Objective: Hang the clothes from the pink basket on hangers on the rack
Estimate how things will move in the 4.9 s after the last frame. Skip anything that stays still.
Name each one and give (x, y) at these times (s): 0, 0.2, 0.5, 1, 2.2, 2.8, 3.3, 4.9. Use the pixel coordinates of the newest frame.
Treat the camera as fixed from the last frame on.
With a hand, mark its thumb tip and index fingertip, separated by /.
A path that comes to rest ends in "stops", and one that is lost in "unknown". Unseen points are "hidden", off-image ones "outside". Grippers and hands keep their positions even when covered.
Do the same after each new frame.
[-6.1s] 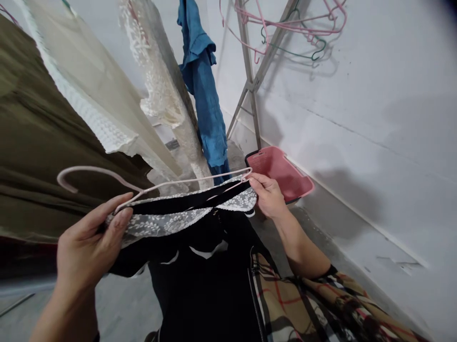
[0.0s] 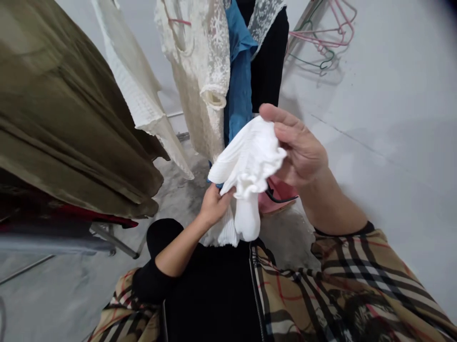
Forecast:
white top with blue trim: (244, 176) (228, 170) (217, 161) (211, 185) (208, 161) (208, 204) (227, 185) (183, 200)
left hand: (233, 187)/(232, 178) (213, 183)/(196, 163) (231, 180)/(205, 161) (185, 150)/(190, 149) (210, 178)/(201, 169) (215, 179)/(210, 182) (193, 191)/(198, 187) (168, 159)/(174, 171)
right hand: (268, 128)/(255, 112) (249, 137)/(239, 114) (229, 152)/(216, 121) (228, 140)/(226, 138) (212, 105)/(208, 116) (204, 191)/(193, 172) (236, 150)/(232, 150) (290, 152)/(293, 152)

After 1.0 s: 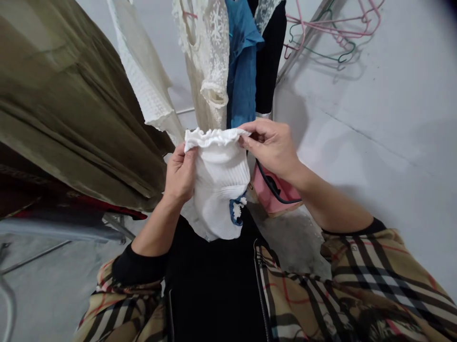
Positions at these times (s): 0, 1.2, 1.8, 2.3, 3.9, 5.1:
white top with blue trim: (218, 182) (216, 157) (214, 201) (234, 183) (190, 196) (215, 202)
pink wire hanger: hidden hidden hidden hidden (316, 100) (244, 196)
left hand: (193, 145)/(199, 145) (217, 175)/(209, 166) (223, 176)/(218, 179) (200, 187)/(205, 183) (177, 154)/(182, 166) (218, 191)/(222, 184)
right hand: (237, 136)/(235, 135) (222, 98)/(218, 111) (211, 187)/(201, 168) (245, 147)/(241, 147) (302, 151)/(305, 151) (238, 187)/(236, 196)

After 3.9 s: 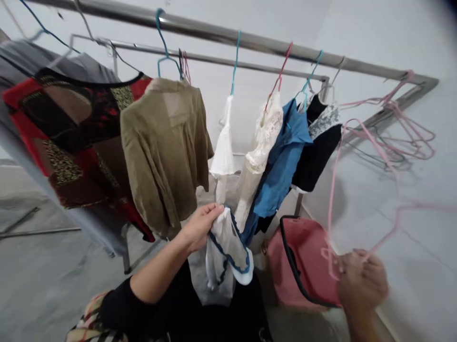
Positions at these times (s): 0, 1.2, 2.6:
white top with blue trim: (225, 252) (242, 267) (236, 257)
pink wire hanger: (371, 204) (272, 273) (251, 231)
left hand: (229, 207)/(224, 216) (250, 257)/(255, 250) (213, 224)/(218, 220)
right hand: (352, 251)/(353, 250) (269, 259)/(261, 268) (277, 257)/(274, 255)

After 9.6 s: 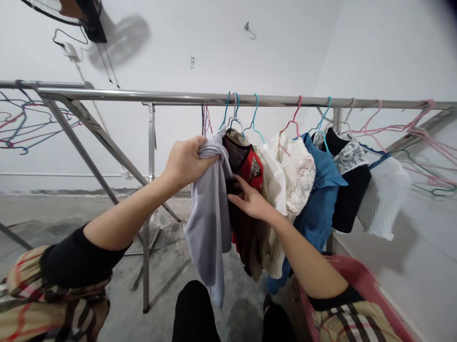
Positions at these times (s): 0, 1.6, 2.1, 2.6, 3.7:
light gray garment: (208, 214) (263, 295) outside (384, 332) (373, 303)
dark teal wire hanger: (225, 123) (221, 125) (201, 126) (189, 128) (114, 139)
red and leopard patterned top: (246, 195) (240, 201) (240, 201) (240, 201) (223, 209)
left hand: (219, 157)/(207, 158) (249, 188)/(259, 164) unknown
right hand: (228, 196)/(233, 174) (290, 297)/(280, 285) outside (337, 277)/(339, 277) (248, 231)/(237, 217)

